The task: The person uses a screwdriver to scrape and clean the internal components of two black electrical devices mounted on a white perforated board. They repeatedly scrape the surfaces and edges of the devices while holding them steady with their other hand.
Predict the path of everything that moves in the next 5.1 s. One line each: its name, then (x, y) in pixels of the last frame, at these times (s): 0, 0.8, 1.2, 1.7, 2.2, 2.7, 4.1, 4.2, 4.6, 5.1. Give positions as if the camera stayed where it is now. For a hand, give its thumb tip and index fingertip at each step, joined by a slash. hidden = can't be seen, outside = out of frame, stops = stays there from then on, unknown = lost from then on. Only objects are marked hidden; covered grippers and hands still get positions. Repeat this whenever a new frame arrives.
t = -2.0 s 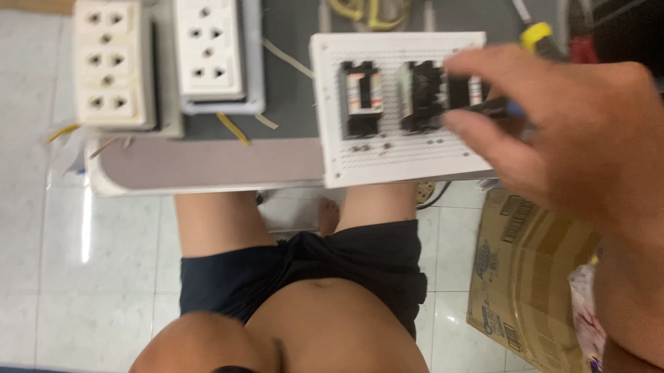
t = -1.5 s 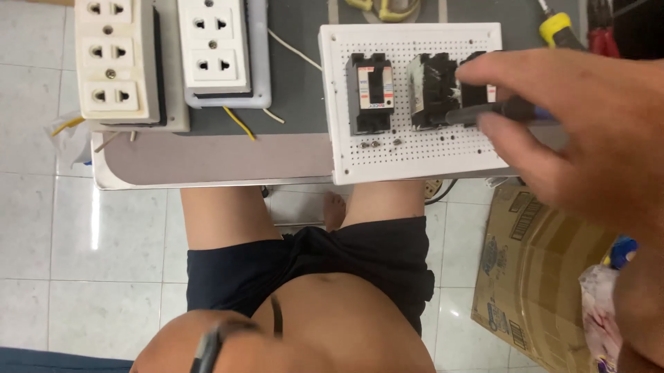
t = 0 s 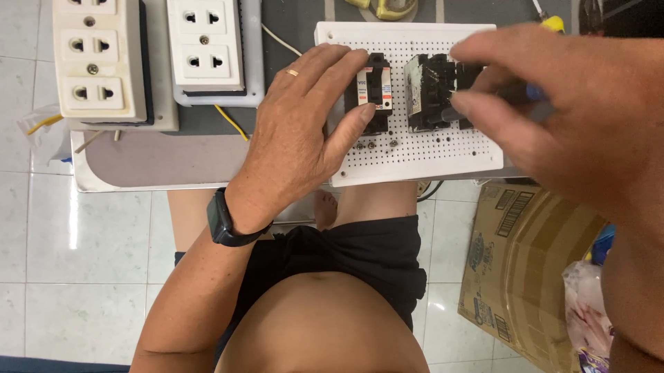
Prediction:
black precision screwdriver with blue cap: (502, 98) (492, 99) (489, 113) (513, 112) (493, 131) (522, 98) (526, 91) (514, 91) (509, 92) (511, 107)
right hand: (451, 116)/(445, 68) (445, 98)/(444, 54) (445, 123)/(453, 63) (466, 98)/(482, 73) (498, 141)/(456, 96) (512, 81)/(541, 49) (510, 62)/(531, 51) (504, 83)/(520, 45) (478, 78)/(517, 20) (510, 84)/(519, 30)

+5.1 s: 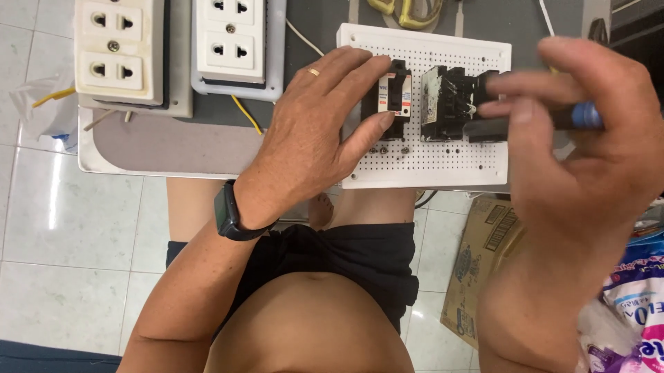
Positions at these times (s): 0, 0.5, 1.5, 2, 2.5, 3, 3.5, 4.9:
black precision screwdriver with blue cap: (534, 123) (530, 126) (530, 128) (535, 130) (531, 129) (527, 140) (544, 129) (560, 157)
right hand: (534, 100)/(553, 49) (519, 106)/(546, 55) (507, 119)/(555, 47) (508, 124)/(563, 57) (503, 124)/(558, 61) (504, 137)/(550, 75) (508, 117)/(578, 58) (538, 112)/(582, 92)

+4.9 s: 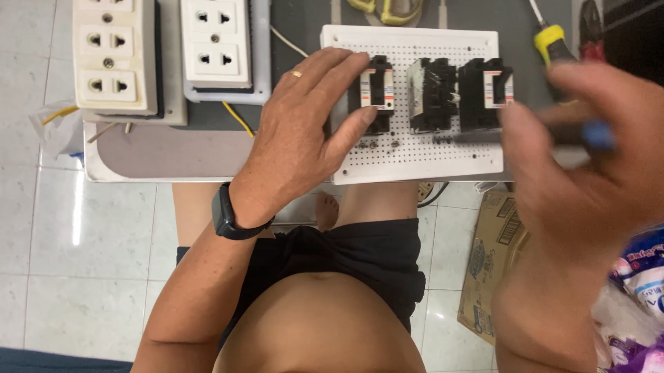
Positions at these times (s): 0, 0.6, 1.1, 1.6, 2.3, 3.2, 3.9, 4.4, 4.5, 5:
black precision screwdriver with blue cap: (539, 136) (483, 134) (450, 133) (448, 120) (449, 122) (454, 126) (501, 136) (566, 128) (564, 131) (553, 133)
white perforated board with black breakers: (414, 103) (406, 100) (406, 100) (399, 99) (394, 100) (394, 99) (400, 100) (406, 100) stops
right hand: (516, 92)/(554, 68) (464, 99)/(502, 78) (438, 126)/(436, 82) (425, 107)/(429, 73) (434, 103)/(444, 69) (459, 114)/(445, 64) (496, 114)/(535, 64) (574, 116)/(654, 55) (571, 117)/(648, 58) (565, 121)/(624, 73)

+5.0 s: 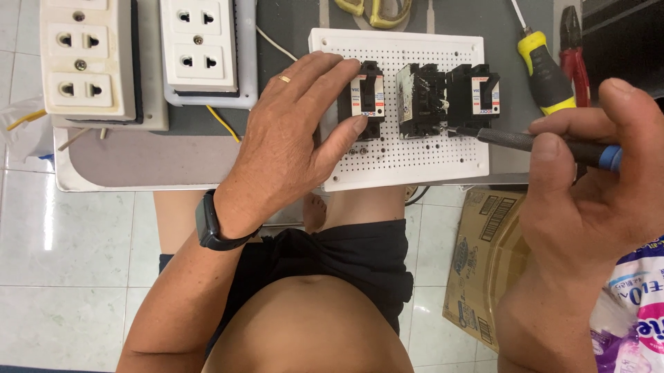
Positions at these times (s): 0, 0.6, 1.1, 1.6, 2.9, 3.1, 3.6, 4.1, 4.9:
black precision screwdriver with blue cap: (542, 145) (532, 139) (532, 124) (511, 109) (510, 114) (499, 124) (516, 115) (522, 120) (515, 112)
right hand: (552, 133)/(610, 89) (535, 125)/(586, 81) (544, 115)/(577, 51) (513, 93)/(519, 27) (484, 104)/(500, 52) (486, 123)/(488, 57) (493, 102)/(513, 51) (494, 106)/(532, 111) (500, 99)/(501, 55)

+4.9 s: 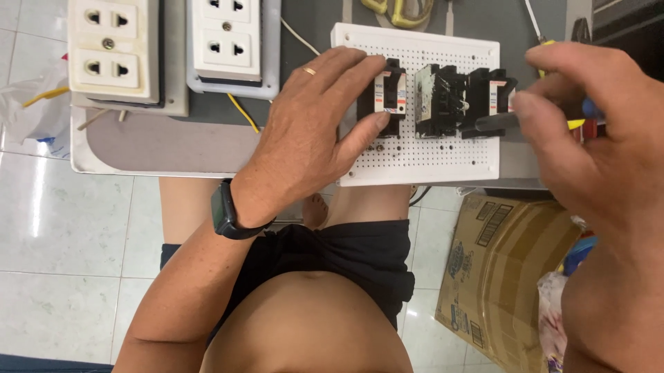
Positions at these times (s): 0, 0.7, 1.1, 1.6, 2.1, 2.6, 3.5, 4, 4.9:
black precision screwdriver with blue cap: (539, 114) (530, 122) (526, 130) (550, 113) (539, 121) (541, 113) (534, 123) (532, 122) (544, 117)
right hand: (524, 101)/(530, 58) (510, 127)/(529, 54) (531, 127)/(525, 74) (523, 108)/(552, 53) (524, 107)/(546, 62) (522, 120)/(572, 20) (520, 105)/(530, 64) (521, 122)/(529, 57) (529, 104)/(540, 60)

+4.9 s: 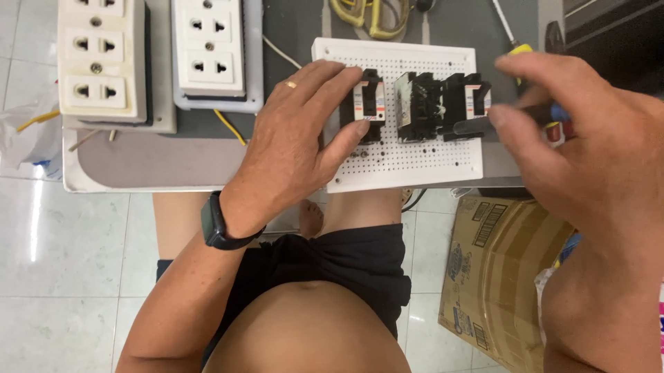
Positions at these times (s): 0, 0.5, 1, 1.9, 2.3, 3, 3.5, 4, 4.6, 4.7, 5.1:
black precision screwdriver with blue cap: (514, 118) (506, 115) (498, 120) (504, 117) (489, 127) (515, 127) (516, 125) (506, 122) (505, 123) (506, 126) (512, 126)
white perforated board with black breakers: (399, 114) (403, 113) (405, 109) (408, 114) (408, 116) (416, 116) (418, 114) (411, 113) (406, 116) stops
left hand: (363, 122)/(359, 72) (362, 122)/(359, 71) (369, 133)/(363, 59) (367, 135)/(362, 67) (366, 135)/(362, 68) (370, 135)/(365, 69) (371, 134)/(366, 71) (374, 132)/(366, 71) (371, 134)/(363, 74) stops
right hand: (499, 107)/(505, 65) (500, 101)/(492, 67) (484, 127)/(470, 73) (496, 129)/(484, 75) (481, 138)/(458, 92) (498, 138)/(490, 90) (498, 136)/(501, 86) (487, 133)/(501, 111) (491, 141)/(503, 99) (492, 137)/(517, 115) (485, 132)/(530, 125)

